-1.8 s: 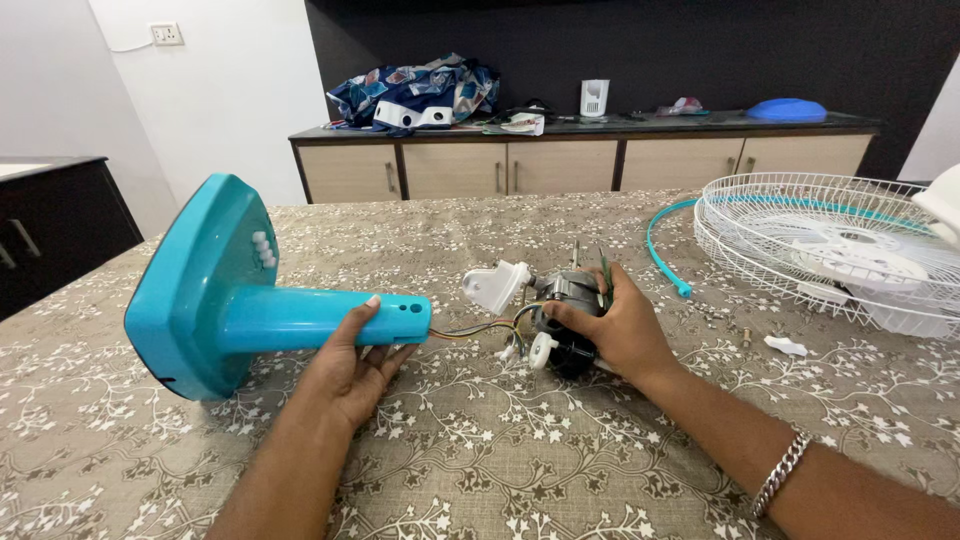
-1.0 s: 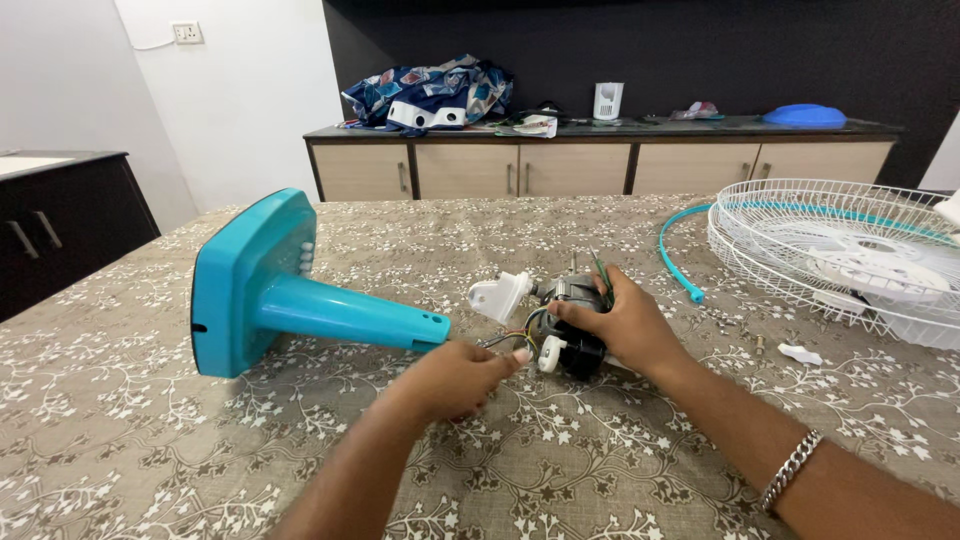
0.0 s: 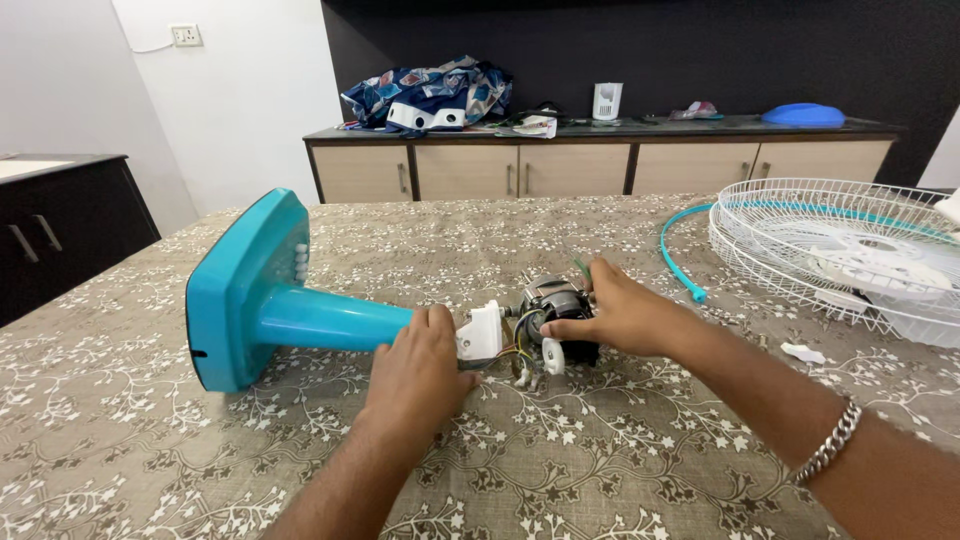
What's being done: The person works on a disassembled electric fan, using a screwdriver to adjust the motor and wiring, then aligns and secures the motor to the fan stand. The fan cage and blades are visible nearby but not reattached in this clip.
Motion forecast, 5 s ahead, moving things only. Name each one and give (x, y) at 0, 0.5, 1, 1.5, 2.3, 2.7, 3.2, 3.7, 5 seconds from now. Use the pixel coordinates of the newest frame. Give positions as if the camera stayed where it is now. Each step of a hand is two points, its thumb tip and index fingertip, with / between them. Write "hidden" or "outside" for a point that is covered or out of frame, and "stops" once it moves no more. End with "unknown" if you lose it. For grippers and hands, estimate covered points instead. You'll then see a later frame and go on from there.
fan motor with white bracket: (549, 320) (548, 312) (553, 316) (552, 311) (561, 305) (570, 298) (572, 296) (563, 304) (557, 301)
green screwdriver: (583, 273) (576, 265) (586, 271) (623, 279) (632, 286) (646, 286) (657, 282) (638, 290) (636, 298)
bundle of colored wires: (507, 354) (505, 368) (478, 311) (523, 356) (489, 333) (479, 307) (485, 296) (509, 350) (509, 349)
left hand: (470, 384)/(444, 330) (472, 398)/(457, 367) (474, 317)/(442, 324) (527, 383)/(488, 392) (539, 389)/(530, 355) (569, 403)/(513, 339) (539, 327)/(539, 323) (556, 330)/(558, 325) (567, 333)/(571, 325)
right hand: (545, 334)/(588, 273) (561, 314)/(584, 284) (563, 324)/(592, 266) (555, 340)/(629, 283) (574, 313)/(610, 308) (593, 295)/(613, 300) (602, 292)/(624, 300) (578, 307)/(610, 310) (596, 314)/(612, 307)

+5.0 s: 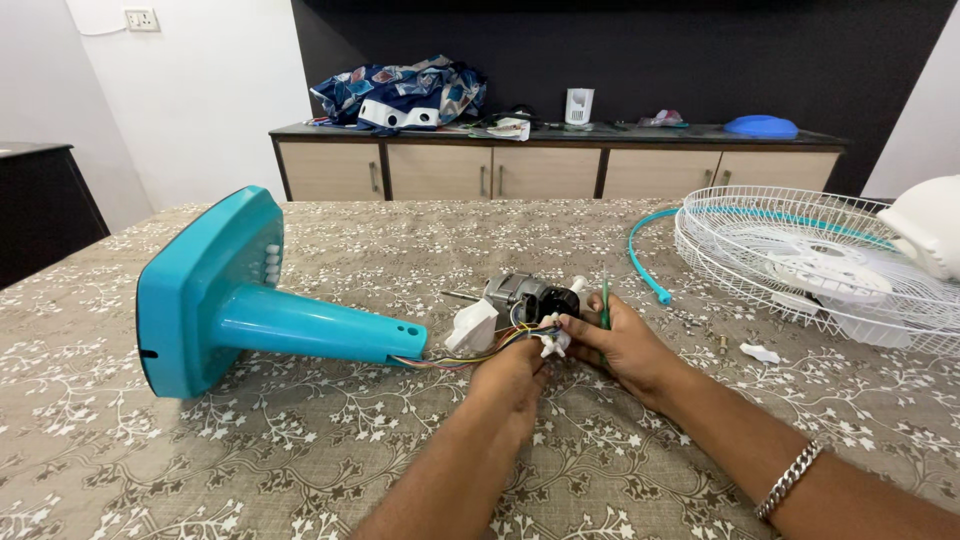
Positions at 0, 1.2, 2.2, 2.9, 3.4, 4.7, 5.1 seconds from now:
fan motor with white bracket: (528, 305) (518, 303) (515, 299) (515, 300) (518, 299) (508, 295) (516, 297)
bundle of colored wires: (480, 354) (467, 341) stops
left hand: (538, 337)/(542, 329) (519, 324)/(528, 324) (517, 331)/(527, 331) (516, 325)/(518, 322) (512, 322)/(515, 317) (506, 322)/(514, 317) (513, 326)/(515, 315)
right hand: (565, 318)/(582, 310) (551, 329)/(556, 312) (551, 312)/(567, 318) (599, 301)/(602, 286) (572, 320)/(588, 276) (537, 330)/(525, 288) (545, 335)/(545, 284)

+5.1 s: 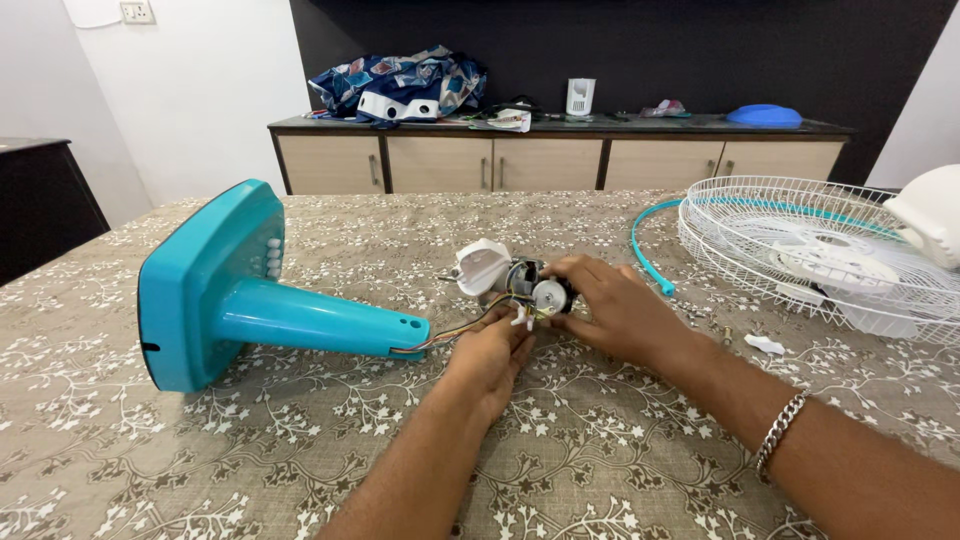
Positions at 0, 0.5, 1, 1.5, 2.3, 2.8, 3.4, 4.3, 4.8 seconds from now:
left hand: (516, 314)/(519, 303) (517, 315)/(522, 305) (521, 316)/(527, 305) (521, 319)/(526, 307) (514, 314)/(521, 314) (513, 314)/(522, 308) (527, 323)/(528, 316) (538, 304)/(524, 295) (505, 300)/(533, 290)
right hand: (550, 323)/(550, 271) (548, 335)/(554, 284) (541, 337)/(553, 293) (542, 344)/(559, 295) (548, 333)/(550, 290) (557, 333)/(539, 293) (558, 326)/(538, 289) (577, 282)/(574, 281) (477, 330)/(482, 322)

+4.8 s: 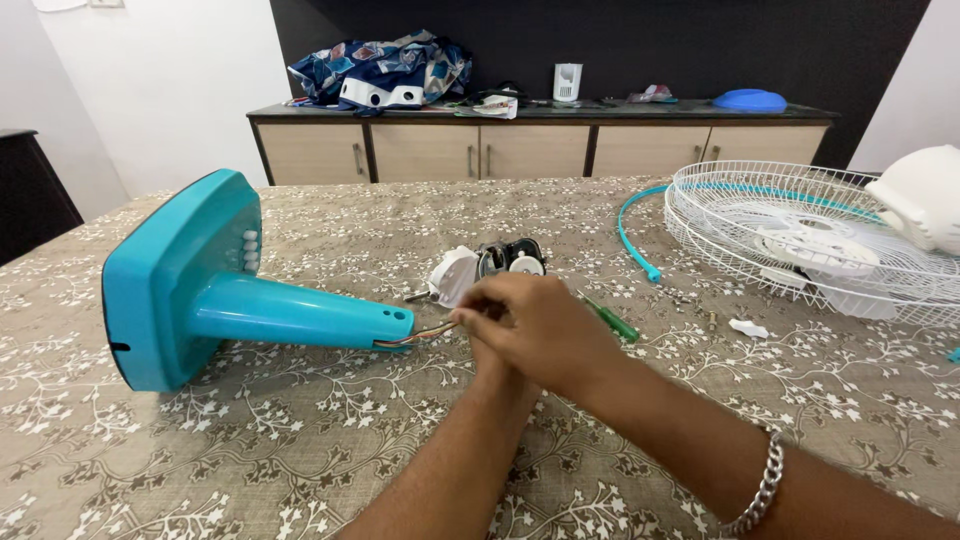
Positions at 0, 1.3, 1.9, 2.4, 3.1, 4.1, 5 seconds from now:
left hand: (492, 291)/(520, 281) (514, 287)/(499, 285) (514, 291)/(499, 289) (517, 287)/(496, 290) (523, 285)/(502, 287) (524, 291)/(507, 290) (523, 287)/(509, 290)
right hand: (461, 324)/(466, 315) (557, 304)/(545, 254) (540, 272)/(532, 262) (536, 279)/(531, 263) (542, 275)/(533, 264) (545, 276)/(538, 267) (610, 249)/(612, 238)

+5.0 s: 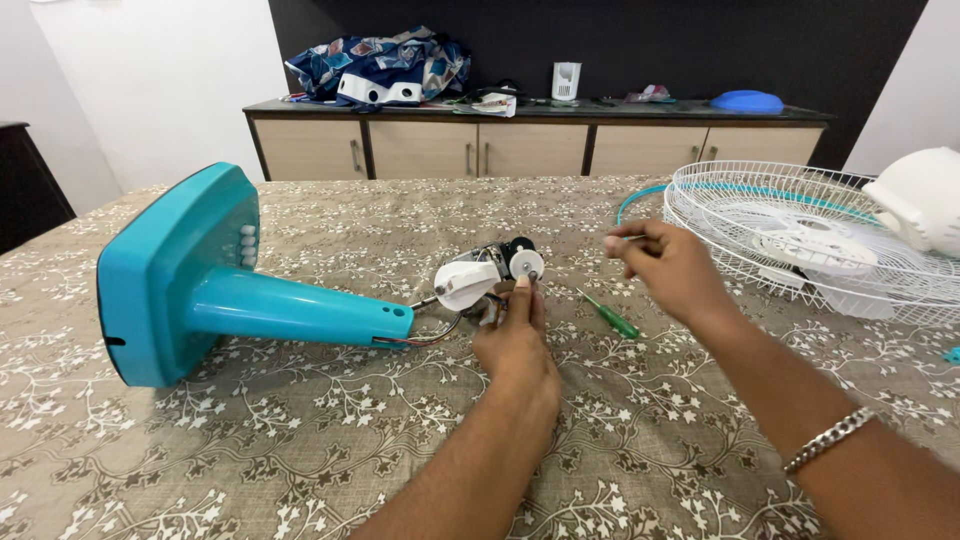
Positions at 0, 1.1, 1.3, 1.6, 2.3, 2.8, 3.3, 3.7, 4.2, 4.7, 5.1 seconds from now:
small metal screw: hidden hidden (673, 306) (667, 309) (648, 253) (532, 282) (530, 274) stops
right hand: (612, 247)/(614, 237) (690, 305)/(684, 294) (678, 311)/(670, 304) (678, 313)/(673, 309) (659, 262)/(654, 262) (541, 289)/(538, 277) (539, 276)/(533, 274) (538, 275)/(533, 277) (539, 274)/(535, 280) (543, 273)/(546, 267) (538, 274)/(536, 264)

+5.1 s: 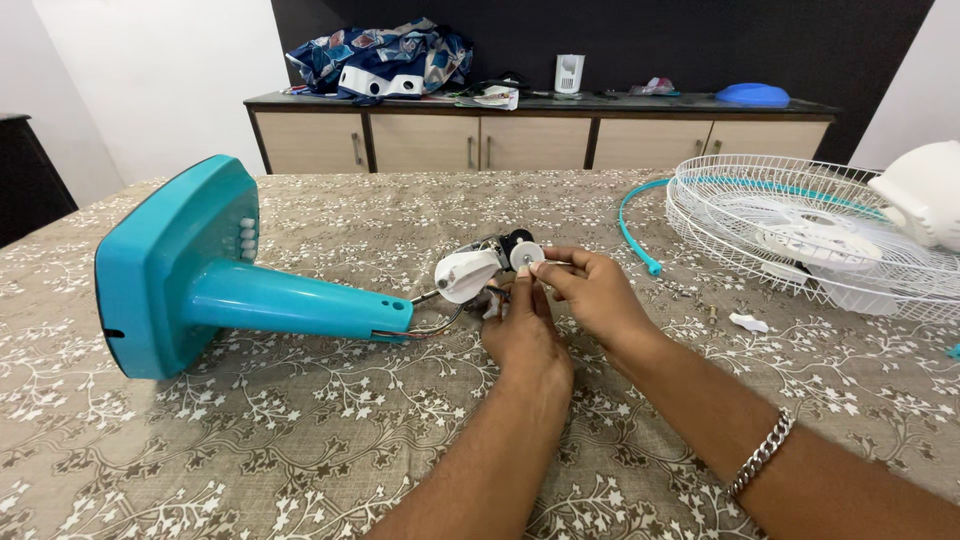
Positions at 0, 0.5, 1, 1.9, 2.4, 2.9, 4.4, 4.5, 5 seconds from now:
green screwdriver: hidden hidden hidden (632, 241) (601, 213) (594, 258) (572, 266) stops
right hand: (539, 268)/(536, 258) (535, 265)/(537, 257) (544, 258)/(542, 263) (630, 237)/(631, 258) (595, 211)/(592, 209) (574, 262)/(592, 248) (546, 273)/(571, 262) stops

